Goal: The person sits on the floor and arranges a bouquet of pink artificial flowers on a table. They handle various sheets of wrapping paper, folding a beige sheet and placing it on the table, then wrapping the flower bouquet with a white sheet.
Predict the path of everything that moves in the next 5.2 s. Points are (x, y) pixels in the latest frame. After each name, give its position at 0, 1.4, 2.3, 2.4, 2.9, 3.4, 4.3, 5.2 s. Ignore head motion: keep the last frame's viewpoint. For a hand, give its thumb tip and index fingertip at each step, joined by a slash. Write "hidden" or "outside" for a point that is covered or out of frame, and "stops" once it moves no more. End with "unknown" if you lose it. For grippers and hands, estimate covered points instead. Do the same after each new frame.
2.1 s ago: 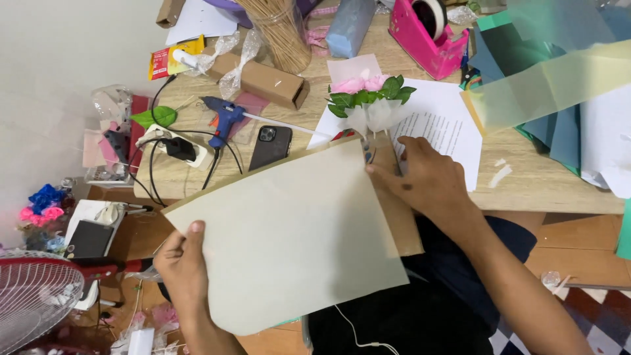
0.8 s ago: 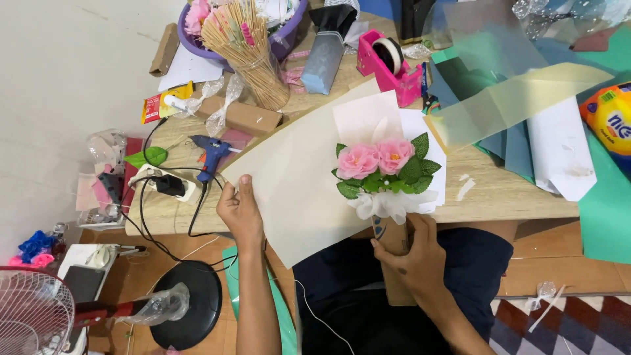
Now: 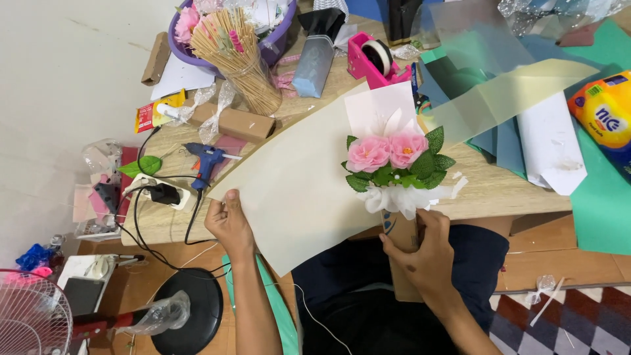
beige wrapping sheet with gold border: (314, 179) (320, 184) (353, 186) (360, 187) (357, 184) (371, 184) (366, 194) (401, 186)
pink flower bouquet on cardboard handle: (397, 192) (477, 175) (475, 132) (472, 137) (435, 178) (485, 148) (489, 154) (489, 154)
left hand: (231, 190)/(231, 219) (234, 190)/(233, 208) (279, 164)/(262, 146) (282, 170)/(260, 147) (290, 183)/(290, 167) (299, 183)/(297, 167) (295, 189)/(277, 169) (387, 185)/(378, 167)
right hand: (384, 239)/(418, 209) (437, 225)/(481, 208) (471, 163)/(497, 146) (468, 167)/(495, 150) (432, 210)/(448, 186) (470, 176)/(489, 155) (351, 211)/(355, 185) (429, 222)/(427, 185)

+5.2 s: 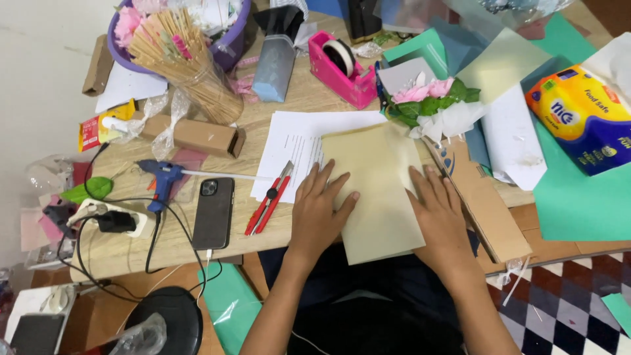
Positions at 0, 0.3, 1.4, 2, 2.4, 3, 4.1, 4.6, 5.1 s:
beige wrapping sheet with gold border: (373, 192) (357, 197) (348, 197) (350, 196) (351, 196) (356, 195) (364, 196) (357, 187) (357, 180)
left hand: (357, 193)/(348, 174) (351, 202)/(341, 178) (351, 210)/(345, 182) (354, 211)/(348, 182) (355, 210)/(349, 181) (366, 201)/(352, 172) (331, 223)/(315, 191) (329, 212)/(325, 187) (340, 201)/(337, 177)
right hand: (403, 226)/(398, 188) (381, 226)/(380, 195) (393, 201)/(381, 183) (396, 198)/(385, 180) (396, 198)/(385, 180) (385, 196)/(385, 182) (334, 209)/(330, 191) (360, 194)/(358, 171) (358, 176)/(354, 162)

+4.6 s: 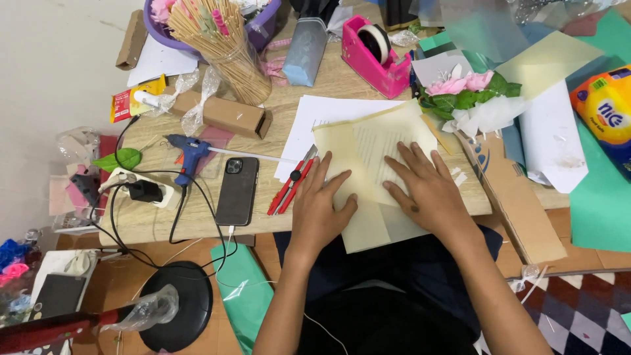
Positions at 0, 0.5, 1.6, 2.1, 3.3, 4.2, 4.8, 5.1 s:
left hand: (353, 198)/(350, 173) (364, 188)/(362, 165) (384, 189)/(385, 163) (390, 189)/(390, 163) (392, 190)/(391, 163) (395, 190)/(394, 162) stops
right hand: (386, 183)/(385, 160) (385, 165)/(381, 151) (390, 164)/(390, 146) (394, 162)/(396, 143) (402, 162)/(396, 146) (404, 161)/(398, 143) (409, 160)/(400, 145) (409, 160)/(400, 145)

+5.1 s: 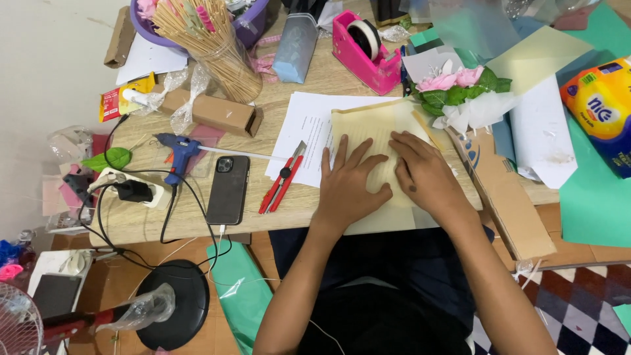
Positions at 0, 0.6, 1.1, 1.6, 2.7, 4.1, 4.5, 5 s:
left hand: (387, 188)/(386, 160) (389, 187)/(389, 160) (389, 188)/(389, 160) (389, 190)/(387, 158) (400, 196)/(383, 152) (386, 166)/(359, 142) (374, 138)/(339, 117) (365, 227)/(347, 186)
right hand: (399, 158)/(391, 143) (407, 157)/(393, 144) (401, 155)/(392, 142) (383, 150)/(370, 135) (370, 160)/(370, 137) (373, 178)/(369, 138) (357, 176)/(371, 140) (354, 176)/(368, 140)

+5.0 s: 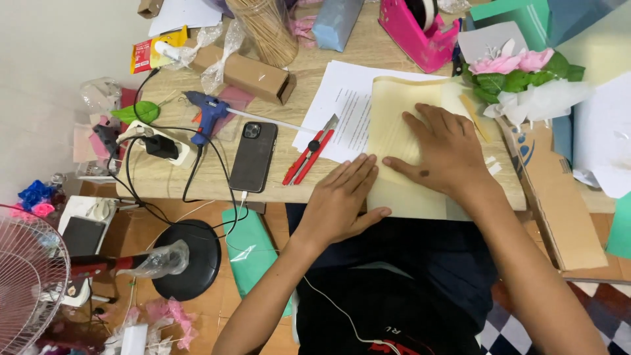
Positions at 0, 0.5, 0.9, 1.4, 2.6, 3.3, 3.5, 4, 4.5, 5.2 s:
left hand: (393, 209)/(379, 165) (392, 208)/(378, 167) (383, 137)/(378, 128) (369, 135)/(372, 112) (376, 161)/(365, 185) (376, 170)/(368, 197) (375, 192)/(364, 217) (369, 206)/(372, 229) (358, 161)/(355, 176) (360, 172)/(366, 157)
right hand: (388, 155)/(407, 118) (377, 110)/(374, 97) (374, 111)/(373, 93) (378, 107)/(372, 92) (379, 109)/(374, 94) (381, 111)/(373, 92) (382, 111)/(373, 93) (378, 110)/(373, 92) (376, 110)/(375, 95) (381, 108)/(371, 88)

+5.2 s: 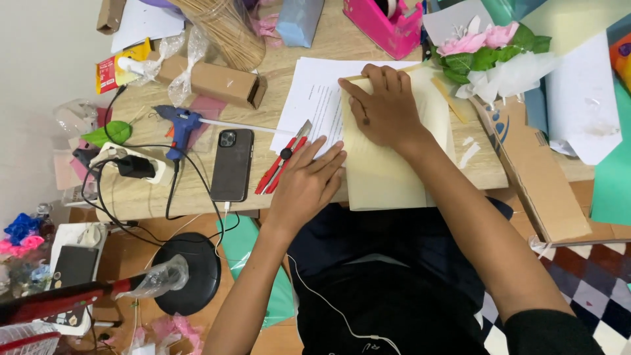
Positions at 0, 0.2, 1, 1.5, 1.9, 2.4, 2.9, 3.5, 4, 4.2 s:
beige wrapping sheet with gold border: (395, 140) (399, 139) (395, 141) (397, 141) (398, 143) (389, 150) (364, 173) (362, 147) (357, 137) (352, 122)
left hand: (340, 167)/(345, 151) (344, 146)/(347, 134) (347, 182)/(354, 162) (338, 203)/(342, 221) (352, 177)/(359, 205) (331, 194)/(338, 216) (286, 187)/(289, 197) (296, 92)/(300, 95) (278, 130)/(274, 142) (275, 134)/(279, 151)
right hand: (354, 100)/(343, 80) (354, 101)/(342, 82) (352, 100)/(342, 85) (352, 101)/(347, 86) (353, 101)/(346, 86) (352, 101)/(347, 88) (377, 110)/(381, 98) (415, 119)/(428, 103) (381, 129)/(379, 111) (372, 119)/(373, 103)

